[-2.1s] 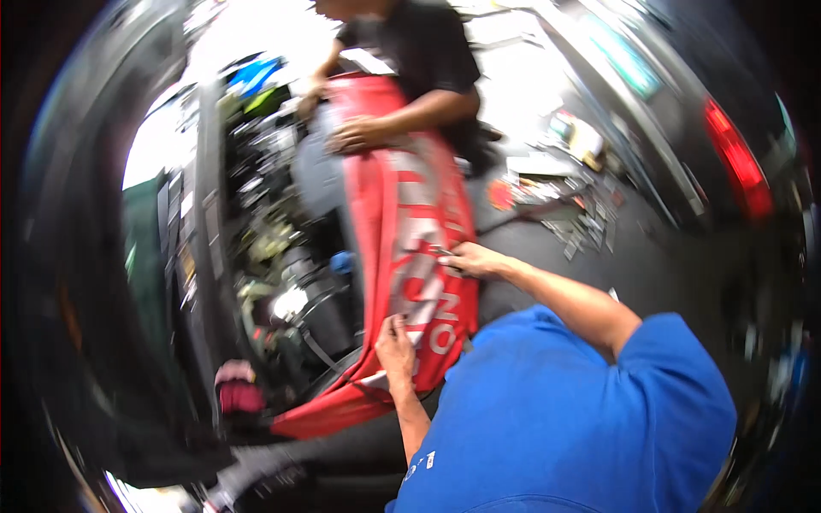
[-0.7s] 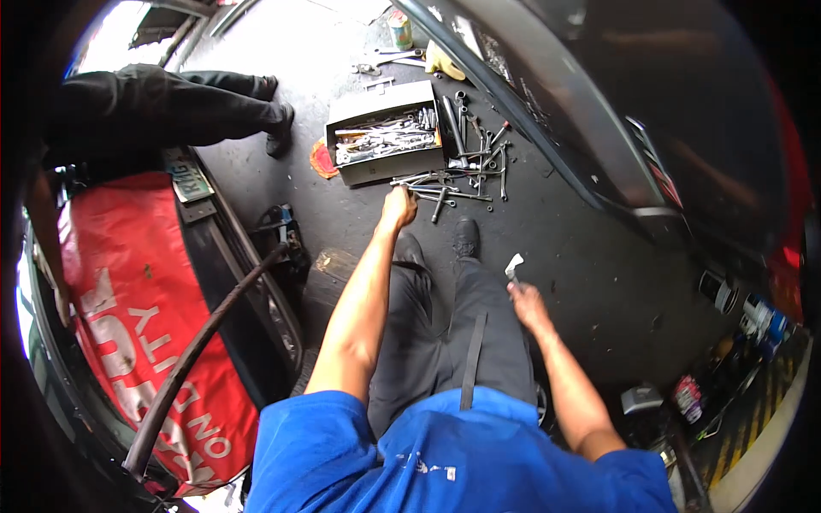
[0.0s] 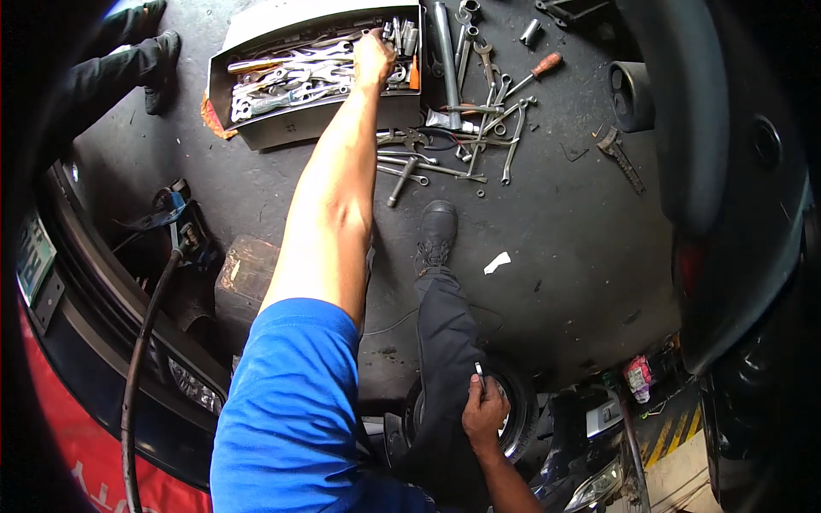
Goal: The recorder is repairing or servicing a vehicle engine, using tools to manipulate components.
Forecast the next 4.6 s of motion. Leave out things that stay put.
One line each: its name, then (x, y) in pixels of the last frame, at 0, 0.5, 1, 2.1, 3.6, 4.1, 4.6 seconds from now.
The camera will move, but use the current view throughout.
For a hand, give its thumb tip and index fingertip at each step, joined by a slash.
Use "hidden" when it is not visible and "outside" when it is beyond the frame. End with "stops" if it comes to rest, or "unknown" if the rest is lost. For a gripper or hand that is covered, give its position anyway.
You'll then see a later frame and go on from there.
small steel wrench: (480, 376) (473, 372) (480, 369) (485, 361) (322, 377) outside hidden
left hand: (391, 40)/(381, 29) (374, 41)/(375, 30) (389, 62)/(390, 47) (383, 64)/(376, 48) (334, 461)/(330, 445) (251, 507)/(245, 499) outside
right hand: (476, 376)/(478, 385) (473, 372)/(474, 384) (478, 370)/(479, 382) (483, 364)/(487, 374) (318, 378)/(346, 383) outside unknown

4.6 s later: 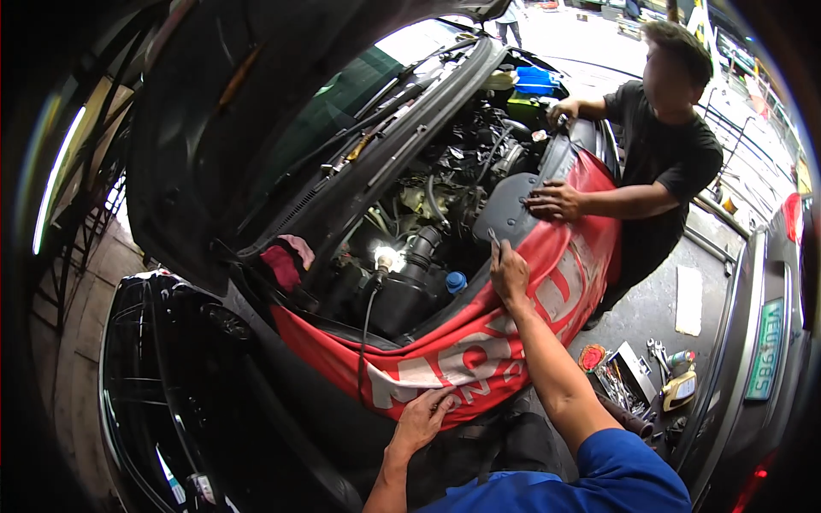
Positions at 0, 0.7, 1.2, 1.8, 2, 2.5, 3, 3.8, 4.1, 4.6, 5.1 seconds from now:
small steel wrench: (495, 242) (495, 248) (498, 252) (497, 253) (494, 250) (501, 252) (503, 252) (494, 252) (500, 247) (413, 143) hidden
bunch of steel wrenches: hidden (333, 165) (333, 165) (333, 165) (335, 165) (339, 164) (343, 168) (303, 175) (302, 216) (326, 364) (317, 378)
left hand: (448, 398)/(448, 387) (326, 177)/(324, 174) (334, 161)/(328, 162) (338, 175)/(336, 172) (334, 175)/(329, 173) (345, 167)/(337, 161) (351, 169)/(341, 172) (309, 181)/(303, 189) (301, 221)/(309, 231) (329, 366)/(344, 372) (323, 381)/(334, 384)
right hand: (495, 246)/(501, 252) (495, 251)/(501, 257) (499, 255)/(506, 261) (499, 258)/(504, 261) (494, 253)/(501, 259) (502, 255)/(509, 260) (505, 256)/(512, 261) (496, 257)/(502, 260) (500, 250)/(507, 255) (403, 146)/(410, 160) (365, 143)/(374, 146)

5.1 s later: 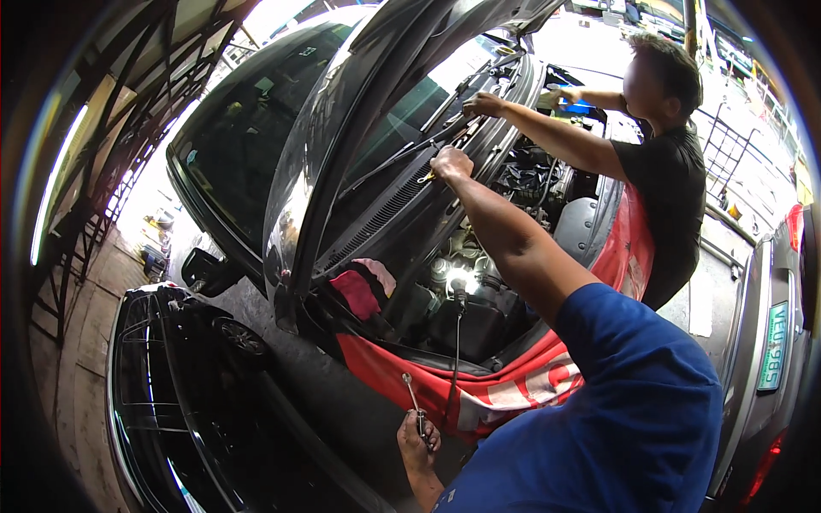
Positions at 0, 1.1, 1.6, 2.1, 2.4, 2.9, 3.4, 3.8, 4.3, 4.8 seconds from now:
small steel wrench: hidden (463, 321) hidden (775, 384) (771, 390) (765, 369) (758, 371) (756, 360) (755, 359) (762, 357)
bunch of steel wrenches: (418, 413) (429, 407) (464, 379) (482, 364) stops
oil dipstick with yellow loop handle: (436, 172) (444, 363) (776, 370) (747, 409) (741, 415) (738, 398) (730, 398) (728, 388) stops
left hand: (412, 412)/(424, 414) (424, 404)/(434, 407) (462, 380)/(469, 388) (481, 363)/(485, 370) stops
right hand: (435, 158)/(442, 161) (447, 354)/(440, 333) (774, 388)/(771, 382) (764, 406)/(760, 401) (763, 406)/(760, 403) (751, 391)/(742, 388) (744, 398)/(736, 397) (742, 382)/(735, 386) (744, 382)/(731, 384) (748, 380)/(736, 378)

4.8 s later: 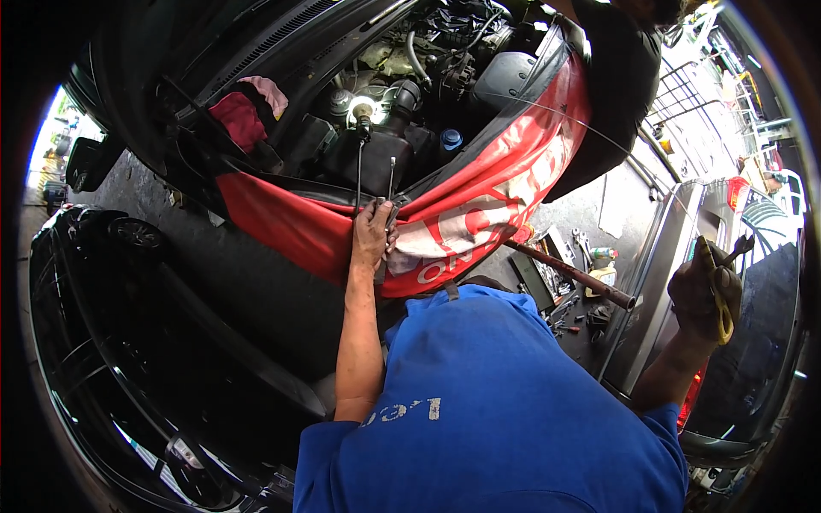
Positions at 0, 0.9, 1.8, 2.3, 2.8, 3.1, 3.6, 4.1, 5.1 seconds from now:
oil dipstick with yellow loop handle: (711, 267) (712, 267) (712, 267) (713, 271) (714, 267) (712, 262) (713, 260) (714, 275) (558, 23)
right hand: (721, 268)/(705, 262) (725, 267)/(708, 261) (722, 271)/(703, 260) (719, 272)/(713, 270) (722, 267)/(705, 258) (722, 261)/(698, 248) (727, 264)/(701, 247) (725, 275)/(716, 274) outside

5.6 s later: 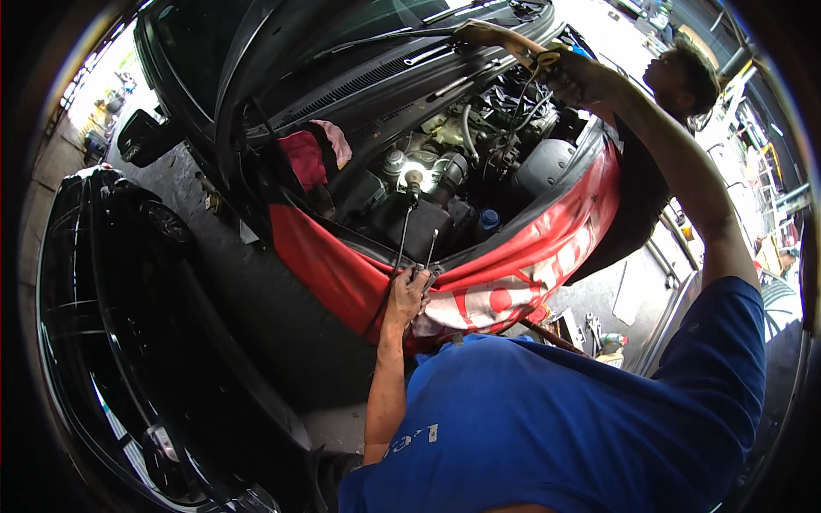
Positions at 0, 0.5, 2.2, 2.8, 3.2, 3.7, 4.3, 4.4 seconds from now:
small steel wrench: hidden hidden (496, 162) (508, 227) (538, 210) (534, 219) stops
bunch of steel wrenches: (426, 267) (426, 269) (423, 269) (492, 236) (531, 217) (533, 228) stops
oil dipstick with yellow loop handle: (541, 64) (502, 123) hidden (502, 164) stops
left hand: (427, 269)/(428, 279) (438, 264)/(440, 274) (422, 272)/(425, 282) (498, 235)/(489, 234) (541, 226)/(534, 215) (551, 227)/(544, 218) (556, 239)/(549, 229) (558, 242)/(552, 228)
right hand: (540, 56)/(543, 75) (540, 78)/(526, 89) (491, 158)/(500, 160) (515, 224)/(497, 230) (538, 216)/(525, 213) (532, 216)/(519, 214) (531, 227)/(521, 230) (529, 222)/(518, 223)

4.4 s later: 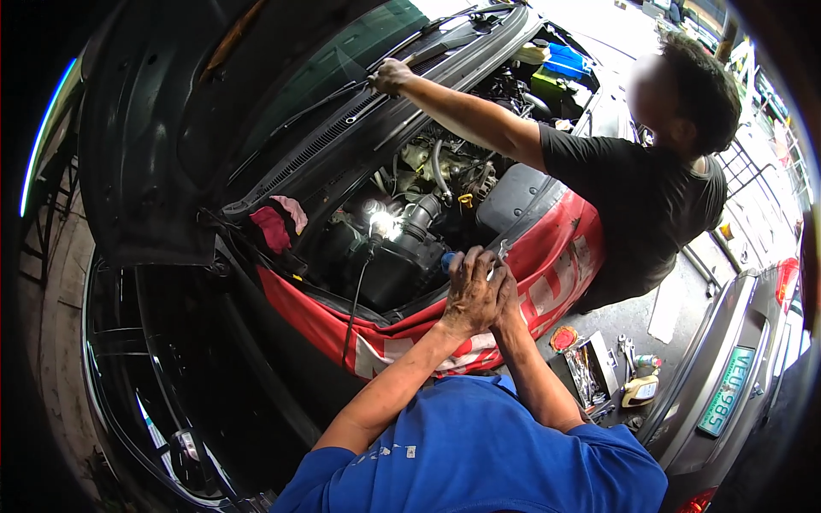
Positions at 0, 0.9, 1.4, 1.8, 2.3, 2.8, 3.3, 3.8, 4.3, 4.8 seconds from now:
small steel wrench: (502, 253) hidden hidden (528, 225) (565, 236) (567, 232) (570, 232) (565, 231) stops
bunch of steel wrenches: (494, 265) (490, 270) (493, 264) (513, 250) (543, 255) (545, 253) (547, 253) (544, 251) (544, 244) (544, 242)
long steel socket wrench: (399, 130) (399, 130) (399, 130) (399, 130) (399, 130) (399, 130) (436, 89) (493, 99) (425, 291) (429, 288)
left hand: (508, 284)/(503, 269) (491, 279)/(490, 260) (501, 276)/(499, 257) (476, 222)/(470, 208) (403, 131)/(392, 130) (402, 132)/(392, 129) (424, 105)/(416, 110) (486, 117)/(479, 125) (428, 315)/(418, 320) (428, 307)/(420, 312)
right hand: (500, 258)/(486, 261) (496, 271)/(481, 264) (497, 249)/(484, 261) (523, 221)/(519, 235) (558, 232)/(550, 242) (560, 230)/(551, 241) (562, 229)/(554, 240) (558, 228)/(550, 239) (558, 222)/(548, 233) (557, 217)/(549, 228)

